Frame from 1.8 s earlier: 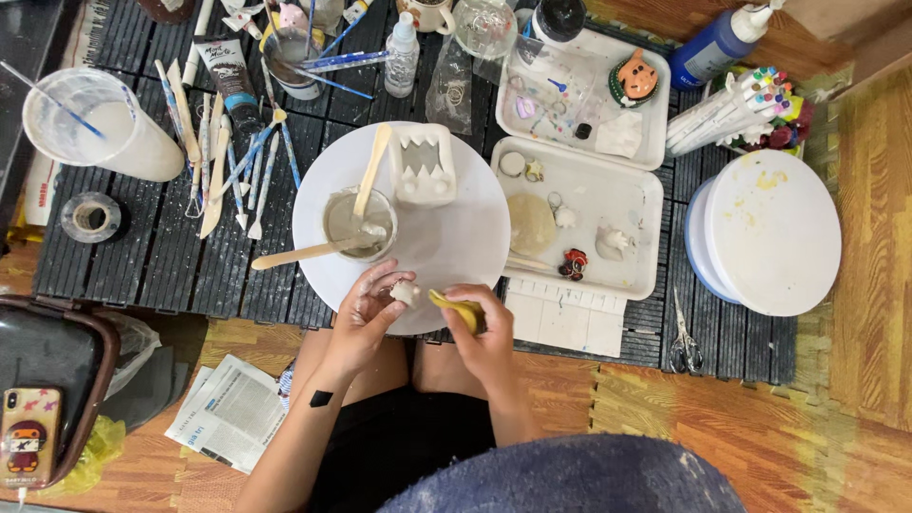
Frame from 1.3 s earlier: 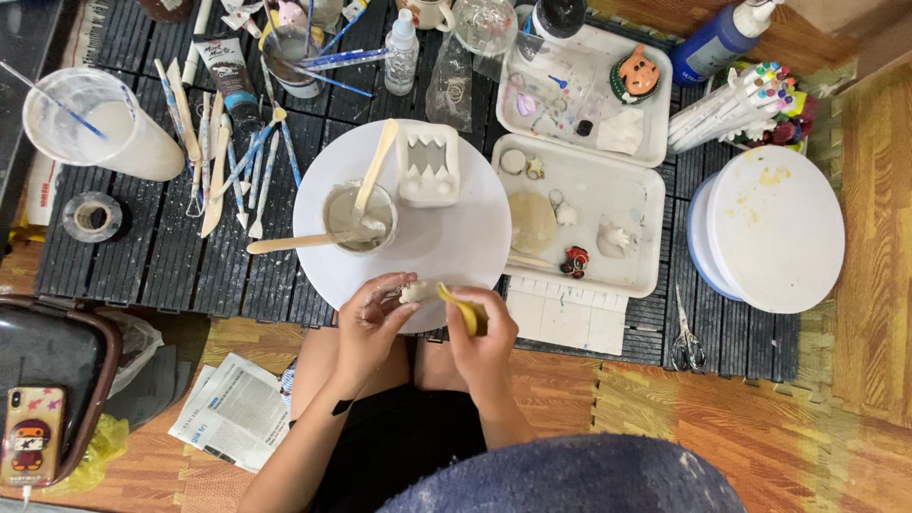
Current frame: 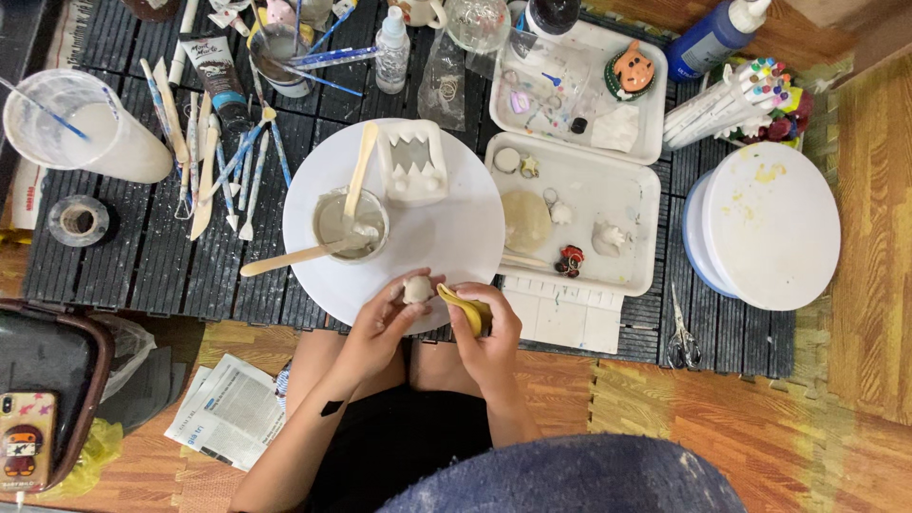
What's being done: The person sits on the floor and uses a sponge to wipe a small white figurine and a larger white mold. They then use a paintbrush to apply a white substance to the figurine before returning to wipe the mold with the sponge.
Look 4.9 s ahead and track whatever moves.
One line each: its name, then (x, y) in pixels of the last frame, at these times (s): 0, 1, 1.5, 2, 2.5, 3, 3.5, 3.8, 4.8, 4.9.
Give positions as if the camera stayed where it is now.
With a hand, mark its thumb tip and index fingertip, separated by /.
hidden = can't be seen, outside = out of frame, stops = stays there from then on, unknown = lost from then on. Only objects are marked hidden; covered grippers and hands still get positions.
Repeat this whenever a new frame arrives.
small white star-like clay figurine: (418, 289) (414, 290) (408, 290) (406, 289) (406, 286) (404, 291) (420, 293) (430, 306) stops
round yellow sponge: (465, 308) (450, 305) (436, 308) (430, 322) (467, 303) (442, 306) (456, 302) (465, 313) (461, 335) (463, 340)
left hand: (421, 306)/(428, 270) (418, 309)/(408, 268) (412, 305)/(404, 267) (404, 307)/(402, 264) (404, 303)/(400, 266) (411, 309)/(404, 267) (414, 307)/(420, 278) (427, 320)/(428, 287) stops
right hand: (454, 303)/(462, 293) (433, 291)/(429, 288) (417, 295)/(415, 295) (417, 310)/(413, 305) (455, 292)/(456, 286) (427, 300)/(433, 286) (445, 293)/(449, 283) (453, 307)/(456, 301) (452, 322)/(452, 325) (452, 320)/(450, 326)

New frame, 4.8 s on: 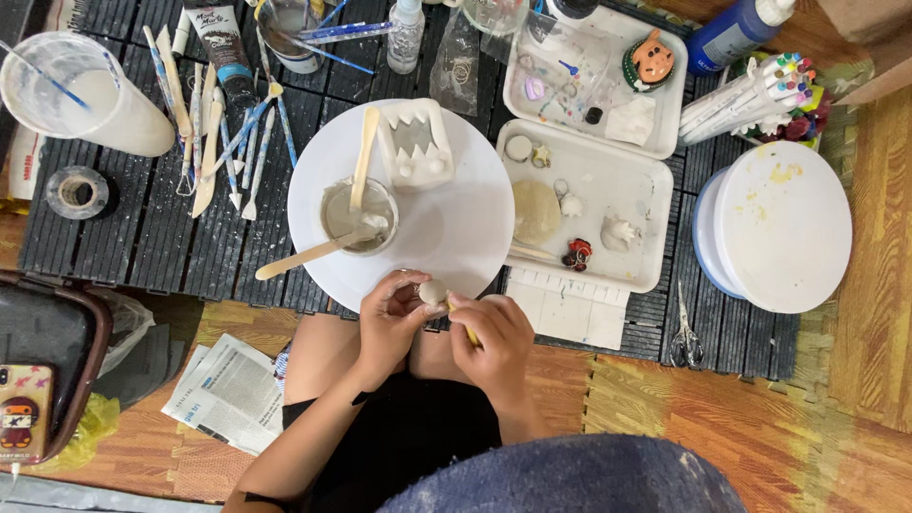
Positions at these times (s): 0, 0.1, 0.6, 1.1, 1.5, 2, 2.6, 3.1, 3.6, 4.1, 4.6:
small white star-like clay figurine: (432, 292) (433, 291) (434, 293) (433, 289) (432, 287) (425, 289) (428, 296) (426, 294) (414, 279) (443, 309) (585, 265)
round yellow sponge: (467, 325) (469, 330) (488, 327) (469, 314) (453, 338) (448, 301) (473, 314) (460, 327) (485, 268) (447, 266) (447, 266)
left hand: (439, 307)/(429, 278) (440, 305)/(430, 279) (437, 309)/(428, 278) (432, 303)/(434, 269) (430, 298)/(432, 266) (427, 304)/(430, 267) (435, 316)/(432, 261) (431, 312)/(433, 272) (415, 294)/(423, 258) (440, 320)/(443, 256) (465, 297)/(472, 274)
right hand: (458, 311)/(458, 315) (458, 310)/(457, 315) (472, 311)/(476, 307) (459, 303)/(460, 302) (445, 329)/(444, 331) (447, 308)/(447, 311) (464, 305)/(467, 306) (451, 317)/(451, 320) (483, 251)/(485, 241) (466, 315)/(468, 298) (607, 253)/(611, 253)

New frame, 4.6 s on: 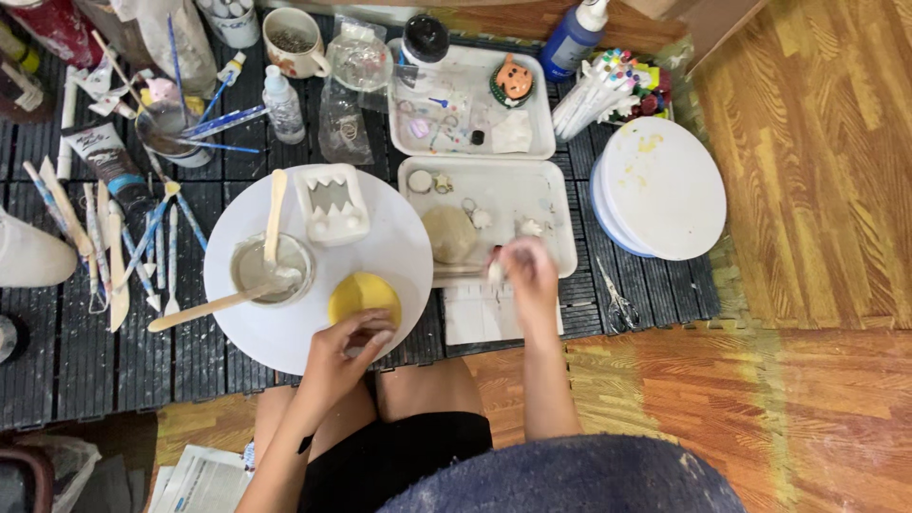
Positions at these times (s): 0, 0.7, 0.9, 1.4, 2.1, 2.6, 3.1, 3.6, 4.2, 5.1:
small white star-like clay figurine: (496, 272) (459, 183) stops
small white bumpy clay figurine: (482, 219) (482, 219) (482, 219) (481, 221) (373, 306) (380, 321) (351, 331) (317, 338) (356, 328) (362, 319)
round yellow sponge: (363, 302) (363, 302) (363, 302) (363, 302) (363, 302) (363, 302) (363, 302) (336, 324) (391, 317) (390, 330)
left hand: (384, 335)/(385, 311) (360, 337)/(370, 312) (360, 336)/(369, 311) (357, 340)/(365, 316) (352, 335)/(340, 295) (343, 331)/(346, 322) (317, 343)/(313, 333) (302, 348)/(302, 323) (346, 348)/(342, 313) (356, 336)/(345, 300)
right hand: (502, 256)/(506, 255) (487, 175)/(490, 164) (481, 218)/(490, 196) (478, 235)/(479, 212) (376, 297)/(346, 291) (375, 309)/(369, 306) (357, 311)/(379, 268) (321, 358)/(331, 299) (382, 311)/(391, 292) (371, 317)/(367, 316)

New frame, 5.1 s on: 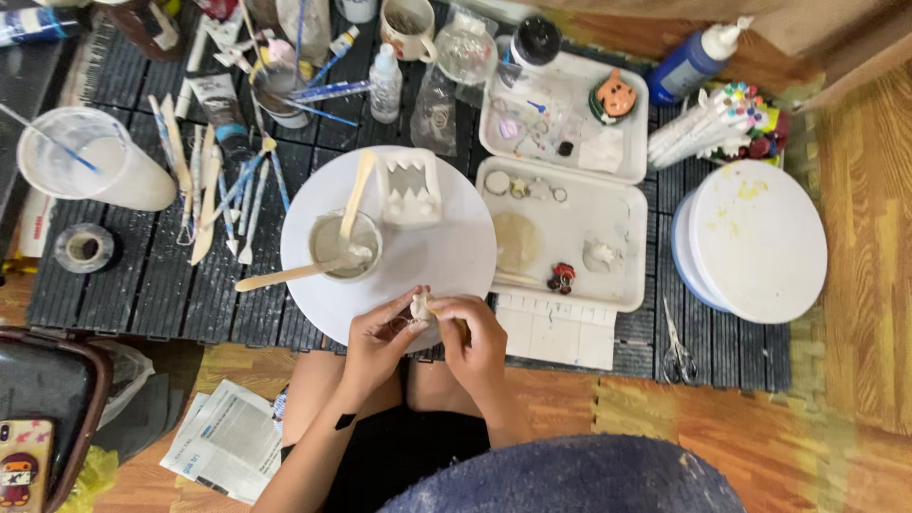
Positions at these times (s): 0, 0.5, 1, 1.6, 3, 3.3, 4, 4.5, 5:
small white bumpy clay figurine: (422, 305) (428, 304) (430, 308) (421, 306) (424, 305) (429, 303) (424, 298) (431, 291) (440, 302)
round yellow sponge: (459, 326) (460, 334) (462, 326) (456, 345) (459, 341) (457, 343) (488, 331) (472, 314) (480, 312)
left hand: (423, 323)/(420, 286) (429, 322)/(424, 287) (434, 328)/(428, 296) (425, 326)/(417, 296) (428, 327)/(419, 299) (433, 323)/(426, 296) (412, 307)/(424, 286) (426, 310)/(429, 279) (437, 321)/(434, 292)
right hand: (447, 309)/(446, 308) (447, 324)/(452, 332) (452, 316)/(456, 305) (442, 325)/(445, 322) (457, 322)/(465, 317) (448, 322)/(453, 317) (490, 318)/(500, 296) (465, 307)/(476, 299) (462, 303)/(469, 295)

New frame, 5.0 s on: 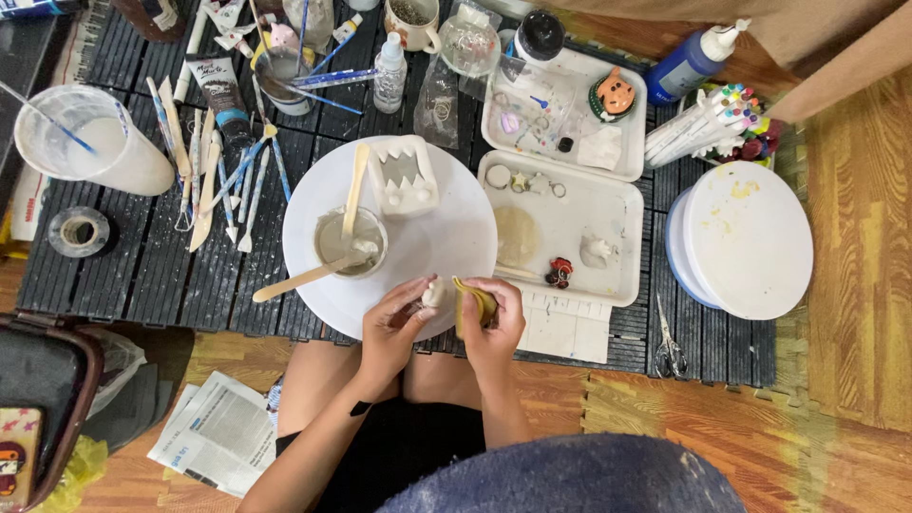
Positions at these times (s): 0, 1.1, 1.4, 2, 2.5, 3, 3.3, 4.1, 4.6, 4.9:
small white bumpy clay figurine: (435, 294) (398, 286) (407, 286) (406, 288) (414, 291) (407, 285) (419, 292) (433, 305) (430, 309) (419, 306)
round yellow sponge: (475, 304) (438, 326) (468, 304) (443, 307) (445, 322) (476, 316) (456, 325) (469, 325) (468, 327) (499, 326)
left hand: (431, 312)/(429, 283) (397, 302)/(390, 275) (394, 294)/(401, 271) (415, 301)/(395, 286) (418, 306)/(400, 294) (405, 301)/(396, 279) (413, 307)/(408, 281) (432, 323)/(428, 296) (427, 327)/(426, 300) (418, 321)/(412, 301)
right hand: (457, 294)/(463, 286) (425, 309)/(426, 307) (475, 282)/(479, 269) (428, 300)/(447, 281) (437, 309)/(444, 290) (474, 296)/(482, 284) (453, 306)/(461, 294) (453, 315)/(466, 305) (453, 319)/(463, 307) (519, 297)/(503, 290)

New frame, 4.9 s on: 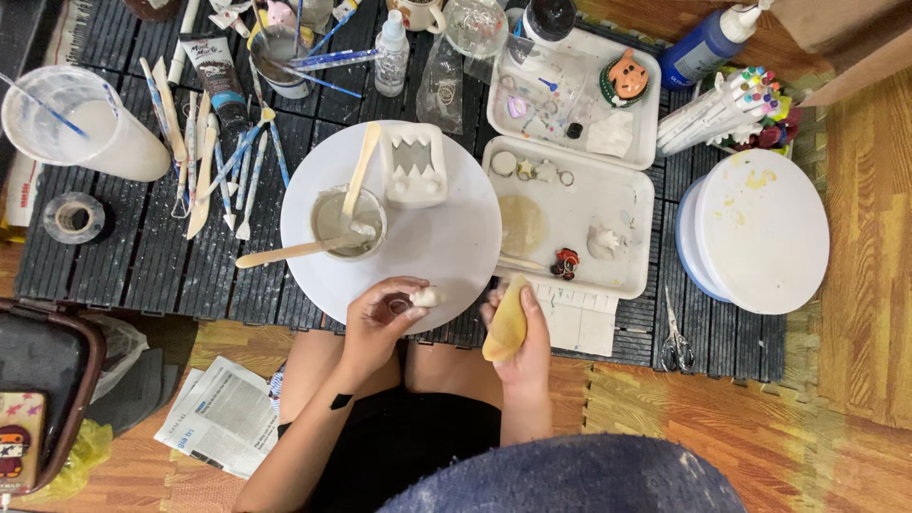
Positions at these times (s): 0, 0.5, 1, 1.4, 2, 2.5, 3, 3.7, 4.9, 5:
small white bumpy clay figurine: (425, 296) (421, 295) (408, 300) (396, 309) (387, 302) (430, 290) (427, 289) (420, 286) (417, 309) (418, 310)
round yellow sponge: (506, 319) (485, 285) (444, 271) stops
blue-handled paintbrush: (333, 63) (333, 63) (333, 63) (333, 63) (234, 38) (528, 276) (527, 277) (518, 272) (510, 279) (513, 282)
left hand: (423, 312)/(417, 291) (414, 308)/(414, 285) (398, 303)/(403, 281) (369, 310)/(397, 290) (365, 309)/(385, 288) (427, 302)/(423, 277) (424, 301)/(421, 281) (420, 303)/(414, 275) (430, 333)/(413, 299) (431, 334)/(414, 300)
right hand: (527, 290)/(511, 282) (479, 283)/(495, 252) (439, 234)/(443, 209) (245, 147)/(229, 107) outside (592, 261)/(586, 252) (595, 261)/(591, 257) (585, 257)/(584, 255) (565, 260)/(566, 259) (566, 260)/(566, 258)

